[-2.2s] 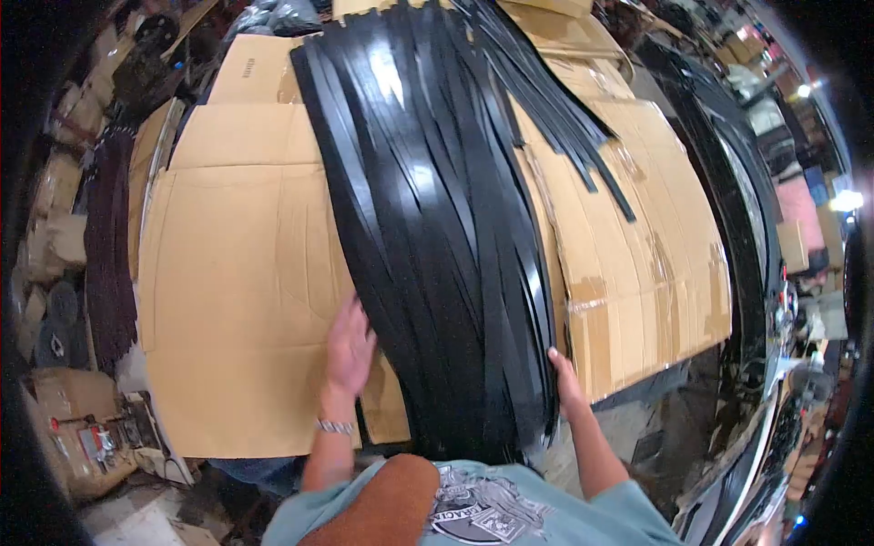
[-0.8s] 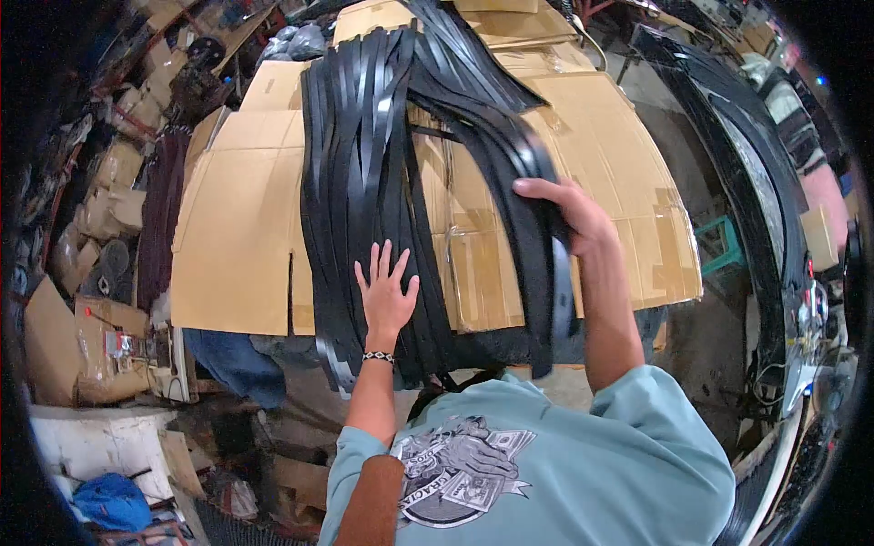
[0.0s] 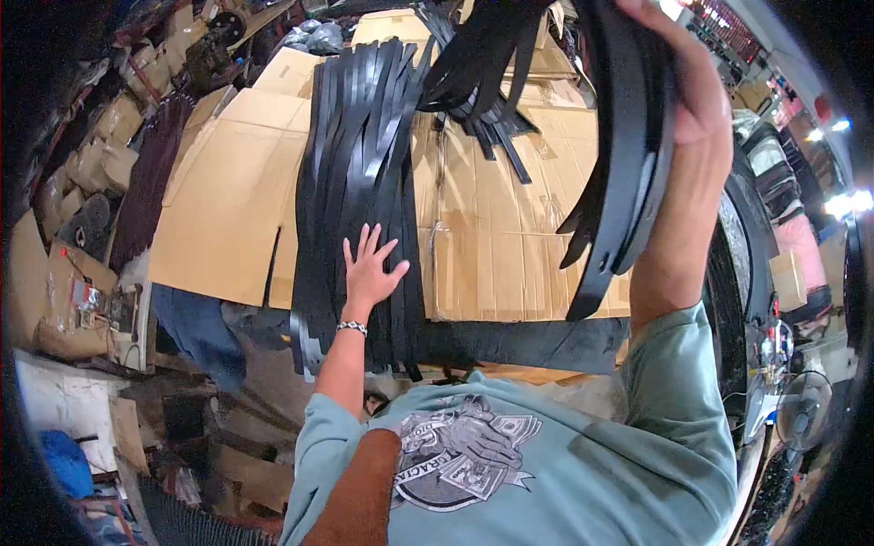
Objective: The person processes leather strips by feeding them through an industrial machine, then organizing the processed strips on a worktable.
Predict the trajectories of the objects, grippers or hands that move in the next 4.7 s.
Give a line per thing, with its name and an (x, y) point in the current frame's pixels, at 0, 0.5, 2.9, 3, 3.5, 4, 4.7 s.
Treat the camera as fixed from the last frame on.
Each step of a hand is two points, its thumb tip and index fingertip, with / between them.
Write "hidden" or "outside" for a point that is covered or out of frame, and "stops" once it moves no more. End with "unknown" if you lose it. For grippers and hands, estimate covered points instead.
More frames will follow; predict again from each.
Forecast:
small bundle of black leather strips: (574, 14) (412, 278) hidden hidden hidden (82, 261) (163, 66)
left hand: (403, 260)/(394, 238) (461, 438)/(477, 402) unknown
right hand: (683, 23)/(616, 12) (422, 371)/(423, 340) unknown

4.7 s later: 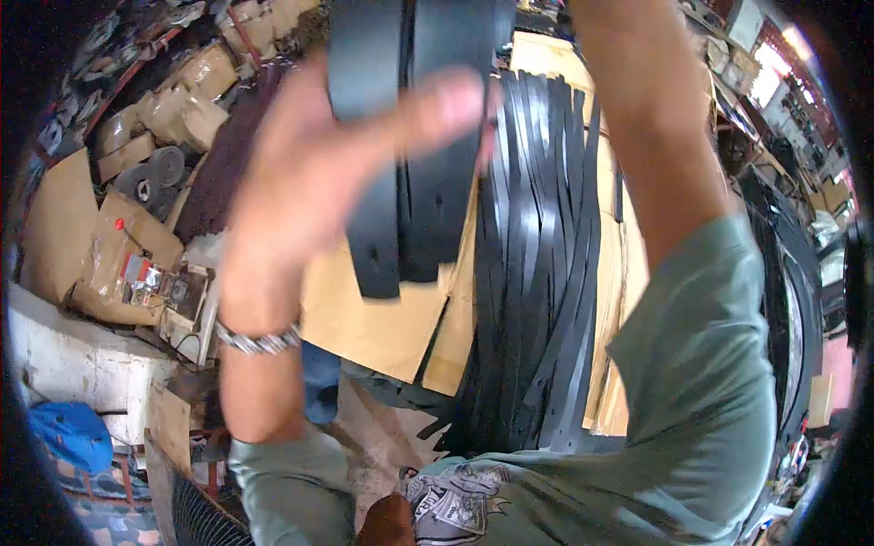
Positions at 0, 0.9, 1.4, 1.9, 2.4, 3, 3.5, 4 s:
large pile of black leather strips: (535, 246) (535, 246) (535, 246) (529, 228) (501, 257) (482, 305) (524, 297) (557, 280)
small bundle of black leather strips: (417, 41) (463, 236) (450, 263) (452, 290) (457, 305) hidden hidden hidden
left hand: (475, 111)/(471, 88) (451, 391)/(448, 379) (442, 389)/(446, 382) (440, 373)/(459, 372) (447, 385)/(458, 382) (436, 408)/(439, 386) (449, 417)/(444, 382) (548, 399)/(530, 360)
right hand: outside (462, 229)/(490, 217) (436, 271)/(455, 256) (465, 270)/(486, 268) (459, 347)/(477, 349) (449, 410)/(476, 392) (562, 351)/(595, 366) (568, 350)/(581, 348)

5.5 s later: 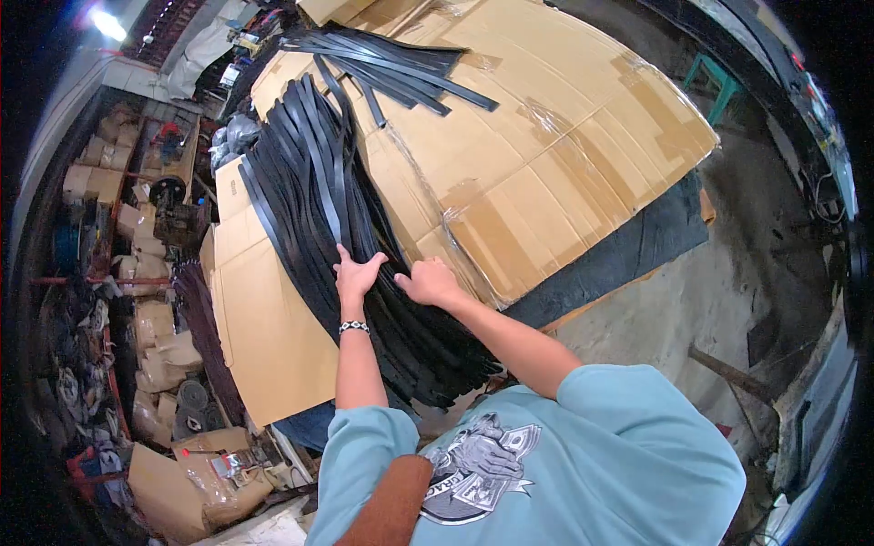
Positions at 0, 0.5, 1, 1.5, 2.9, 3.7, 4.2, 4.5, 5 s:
large pile of black leather strips: (325, 232) (314, 242) (315, 212) (321, 198) (311, 180) (299, 184) (314, 184) (314, 193) (340, 214)
left hand: (384, 258)/(335, 245) (396, 252)/(334, 251) (418, 262)/(362, 239) (407, 257)/(365, 236) (337, 154)/(311, 152) (336, 155)/(317, 155) (361, 152)/(337, 144) (364, 155)/(340, 146) (376, 309)/(346, 311)
right hand: (393, 279)/(418, 276) (437, 323)/(459, 306) (411, 284)/(435, 284) (328, 135)/(351, 143) (321, 117)/(330, 132) (298, 121)/(311, 130) (319, 114)/(313, 124) (316, 111)/(331, 101) (325, 116)/(334, 112)

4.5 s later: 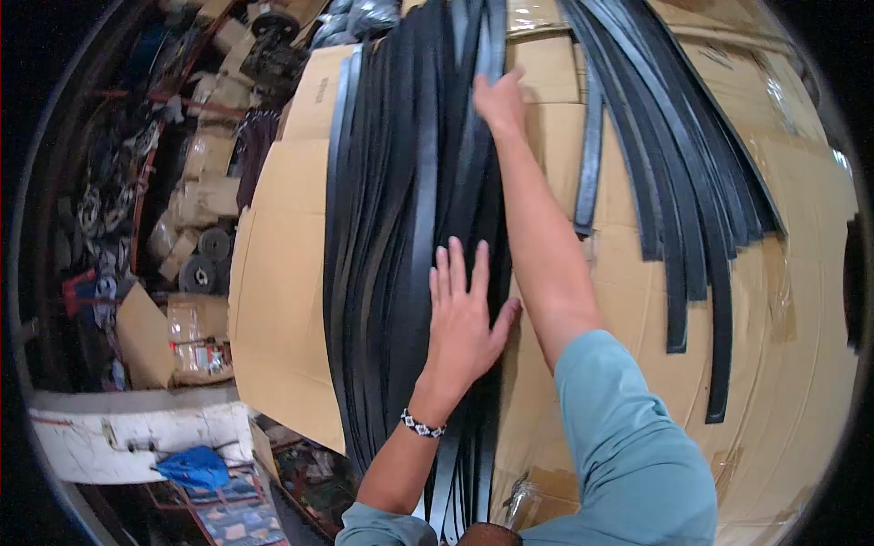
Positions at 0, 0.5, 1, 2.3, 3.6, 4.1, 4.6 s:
large pile of black leather strips: (410, 218) (433, 257) (424, 234) stops
left hand: (510, 298)/(480, 244) (386, 500)/(356, 480) outside (375, 505)/(384, 502) (277, 369)/(280, 370) (270, 334)/(271, 339) (264, 234)/(267, 239)
right hand: (483, 76)/(521, 68) (497, 91)/(516, 90) (442, 163)/(478, 107) (407, 513)/(425, 515) (349, 333)/(364, 323) (329, 338)/(341, 337) (299, 336)/(307, 335)

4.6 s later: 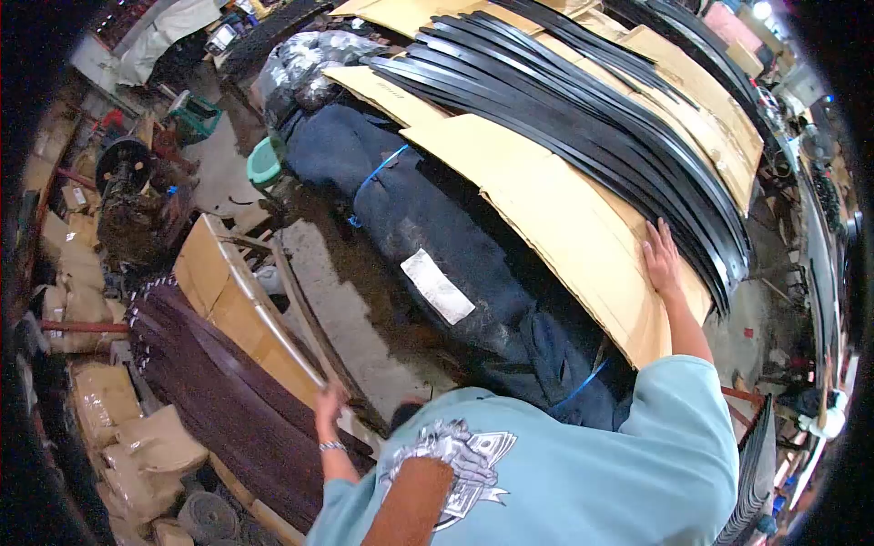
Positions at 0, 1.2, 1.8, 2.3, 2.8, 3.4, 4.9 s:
large pile of black leather strips: (601, 123) (553, 96) (552, 100) (539, 103) (544, 112) (569, 118) (543, 84)
left hand: (334, 383)/(341, 388) (354, 78)/(361, 66) (404, 72)/(426, 41) (416, 45)/(415, 28) (397, 40)/(391, 51) (413, 39)/(412, 43) (415, 45)/(441, 52)
right hand: (646, 244)/(652, 223) (445, 103)/(472, 79) (487, 89)/(490, 66) (478, 100)/(500, 69) (481, 101)/(511, 80) (489, 102)/(520, 83) (485, 66)/(481, 69)

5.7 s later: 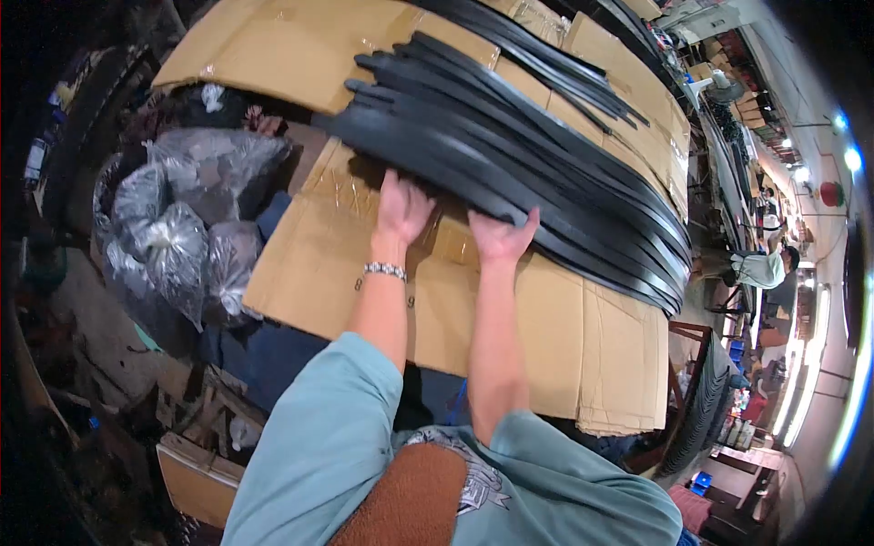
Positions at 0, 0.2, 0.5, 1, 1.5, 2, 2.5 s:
large pile of black leather strips: (526, 157) (531, 158) (502, 142) (505, 143) (512, 149) (499, 144) (512, 141)
left hand: (398, 160)/(427, 153) (401, 142)/(403, 148) (372, 142)/(383, 143) (398, 160)/(406, 158) (408, 152)/(418, 155) (418, 166)/(406, 153) (453, 156)/(461, 157)
right hand: (538, 206)/(510, 178) (542, 185)/(505, 173) (534, 165)/(499, 176) (532, 156)/(494, 180) (524, 174)/(503, 177) (524, 171)/(513, 177) (539, 160)/(523, 164)

